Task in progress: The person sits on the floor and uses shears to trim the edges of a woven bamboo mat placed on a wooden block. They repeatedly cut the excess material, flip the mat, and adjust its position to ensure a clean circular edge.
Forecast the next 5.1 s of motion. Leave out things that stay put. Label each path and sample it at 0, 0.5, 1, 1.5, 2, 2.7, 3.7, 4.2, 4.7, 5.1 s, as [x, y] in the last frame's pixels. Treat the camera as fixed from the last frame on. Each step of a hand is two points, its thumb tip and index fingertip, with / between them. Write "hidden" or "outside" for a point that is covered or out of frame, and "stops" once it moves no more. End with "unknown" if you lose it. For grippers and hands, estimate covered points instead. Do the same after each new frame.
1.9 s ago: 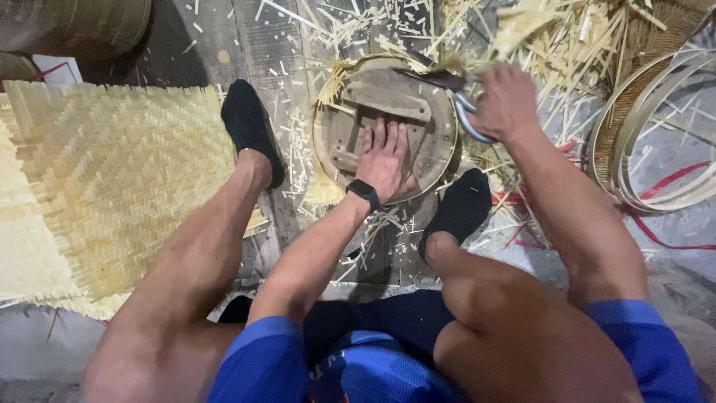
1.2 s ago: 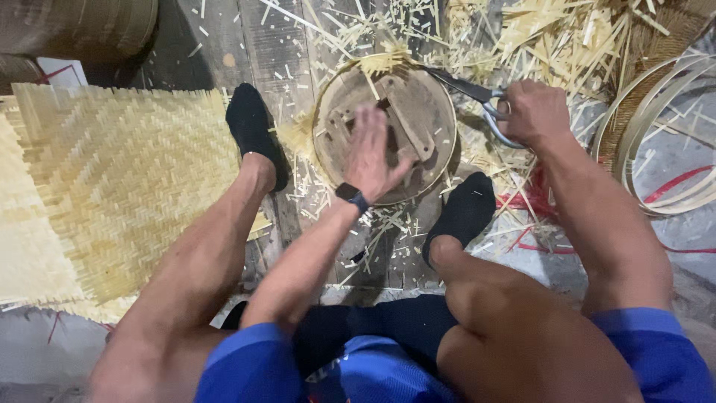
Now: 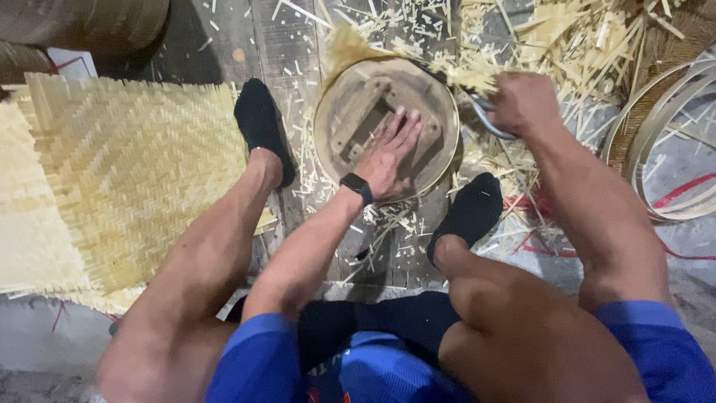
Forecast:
large metal shears: [470, 94] [478, 100] [487, 100] [483, 104] [486, 101] [552, 84] [552, 92] stops
round wooden block: [386, 129] [385, 127] [387, 128] [391, 130] [392, 131] [391, 132] [391, 138] [396, 135] [401, 123] [395, 120]
round woven bamboo tray: [386, 129] [385, 127] [387, 128] [391, 130] [392, 131] [391, 132] [391, 138] [396, 135] [401, 123] [395, 120]
left hand: [407, 181]/[420, 121] [406, 175]/[406, 125] [428, 174]/[404, 127] [413, 188]/[411, 138] [398, 195]/[409, 147] [401, 74]/[403, 63] [328, 109]/[319, 115] [333, 123]/[328, 125] [387, 195]/[380, 199] [375, 182]/[366, 188]
right hand: [489, 103]/[508, 94] [499, 101]/[510, 97] [510, 104]/[517, 102] [504, 112]/[519, 100] [490, 112]/[513, 103] [534, 117]/[576, 99] [452, 170]/[454, 165] [464, 149]/[464, 142] [461, 160]/[468, 160] [445, 144]/[470, 117]

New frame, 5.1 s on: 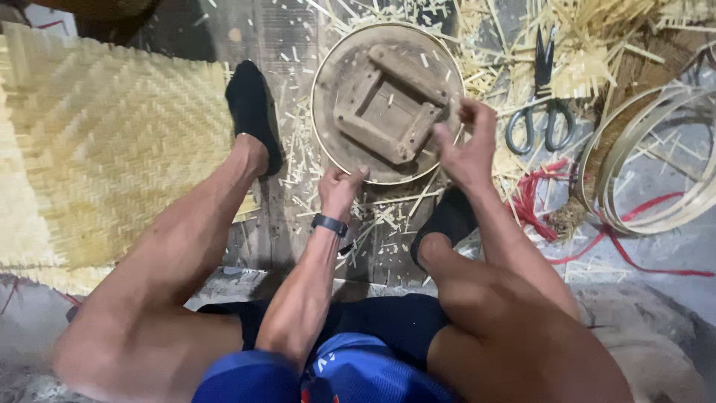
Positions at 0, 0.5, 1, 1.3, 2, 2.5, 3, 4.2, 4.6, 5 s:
round wooden block: [388, 103] [445, 90] [477, 157] [481, 144] [410, 88] hidden hidden hidden hidden hidden
round woven bamboo tray: [388, 103] [395, 36] outside hidden hidden hidden hidden hidden hidden hidden
square woven bamboo mat: [117, 143] [117, 143] [117, 143] [117, 143] [122, 104] [361, 62] [374, 88] [373, 86] [355, 81] [354, 67]
thin bamboo hoop: hidden hidden hidden hidden hidden hidden hidden hidden [705, 131] outside
left hand: [363, 165]/[353, 170] [345, 108]/[326, 80] [288, 13]/[299, 11] outside [58, 94]/[40, 102] [241, 33]/[237, 35] [304, 109]/[298, 109] [306, 111]/[295, 101] [296, 109]/[285, 107] [289, 94]/[249, 73]
right hand: [436, 130]/[461, 105] [474, 120]/[456, 97] [516, 143]/[502, 133] [518, 112]/[497, 98] [450, 130]/[445, 124] [466, 101]/[461, 83] [438, 119]/[447, 108] [374, 144]/[372, 102] [595, 133]/[641, 123] [661, 170]/[665, 168]

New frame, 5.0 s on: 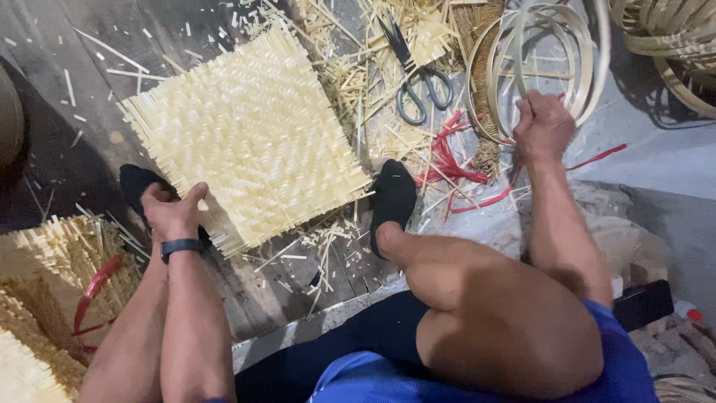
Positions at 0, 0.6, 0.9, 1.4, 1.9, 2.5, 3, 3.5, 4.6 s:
square woven bamboo mat: [246, 137] [223, 213] stops
thin bamboo hoop: [562, 54] [261, 136] [259, 136] [272, 161] [221, 154] [251, 152] [261, 172] [261, 157] [275, 161]
left hand: [199, 185]/[153, 185] [124, 175]/[141, 141] [138, 187]/[158, 159] [164, 189]/[188, 201] [185, 191]/[215, 193] [135, 194]/[163, 193] [139, 194]/[160, 213] [144, 194]/[168, 214] [210, 189]/[201, 189]
right hand: [518, 104]/[520, 101] [352, 123]/[350, 103] [333, 41]/[323, 62] [301, 55]/[331, 81] [284, 73]/[284, 72] [318, 62]/[298, 47] [307, 89]/[290, 74] [333, 63]/[333, 94] [338, 118]/[333, 111]

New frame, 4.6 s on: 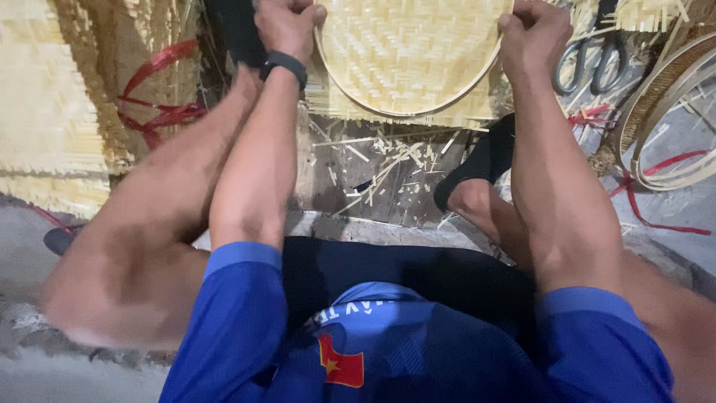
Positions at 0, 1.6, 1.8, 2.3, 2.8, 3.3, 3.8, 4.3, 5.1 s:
square woven bamboo mat: [405, 39] outside outside outside outside outside outside [414, 14] outside
thin bamboo hoop: [408, 28] [428, 1] [418, 5] [413, 14] [413, 21] [413, 12] [418, 9] [417, 8] [409, 13]
left hand: [319, 13]/[310, 7] outside outside outside outside outside outside/[326, 0] outside outside
right hand: [511, 22]/[512, 10] [367, 111]/[364, 65] [382, 56]/[386, 21] outside outside outside [356, 19]/outside [366, 98]/[361, 62] outside/[487, 9]

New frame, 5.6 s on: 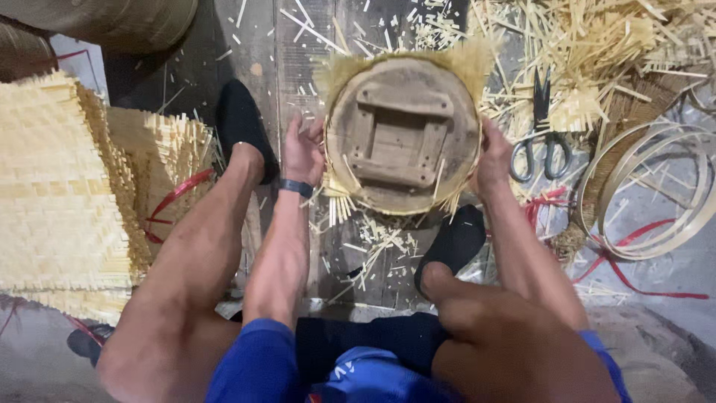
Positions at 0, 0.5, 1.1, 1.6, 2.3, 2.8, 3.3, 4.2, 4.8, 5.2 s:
large metal shears: [540, 128] [540, 128] [538, 124] [534, 195] [490, 137] [485, 132] [489, 159] [492, 158] [494, 143] [502, 149]
round wooden block: [402, 134] [397, 153] [393, 168] [407, 149] [402, 147] [406, 142] [406, 143] stops
square woven bamboo mat: [402, 132] [399, 151] [396, 166] [411, 148] [405, 147] [408, 142] [408, 143] [406, 142] stops
left hand: [295, 112]/[322, 111] [382, 174]/[349, 146] [400, 163]/[366, 135] [450, 166]/[430, 119] [444, 169]/[425, 120] [441, 175]/[432, 123] [442, 176]/[435, 124] [437, 182]/[434, 128] [432, 187]/[438, 134] [419, 197]/[441, 148]
right hand: [491, 121]/[472, 117] [394, 146]/[386, 112] [509, 144]/[519, 136] [512, 215]/[516, 212] [494, 151]/[511, 140] [484, 151]/[512, 139] [483, 174]/[488, 171] [495, 180]/[520, 169] [497, 154]/[515, 152] [498, 153]/[523, 144]

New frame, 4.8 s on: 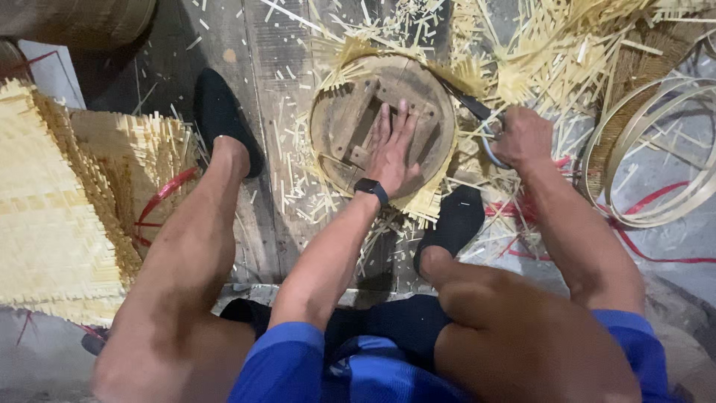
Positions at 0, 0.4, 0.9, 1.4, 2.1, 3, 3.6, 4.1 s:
large metal shears: [481, 114] [490, 120] [466, 109] [469, 110] [475, 108] [468, 104] [453, 98] [450, 97]
left hand: [415, 168]/[415, 110] [402, 179]/[420, 125] [422, 152]/[382, 120] [434, 136]/[385, 112] [435, 170]/[405, 127] [407, 197]/[407, 143] [431, 131]/[370, 105] [428, 154]/[384, 102]
right hand: [484, 126]/[504, 122] [486, 124]/[512, 112] [479, 128]/[495, 115] [474, 121]/[493, 108] [501, 129]/[511, 115] [477, 122]/[506, 107] [471, 110]/[497, 90] [472, 116]/[491, 96]

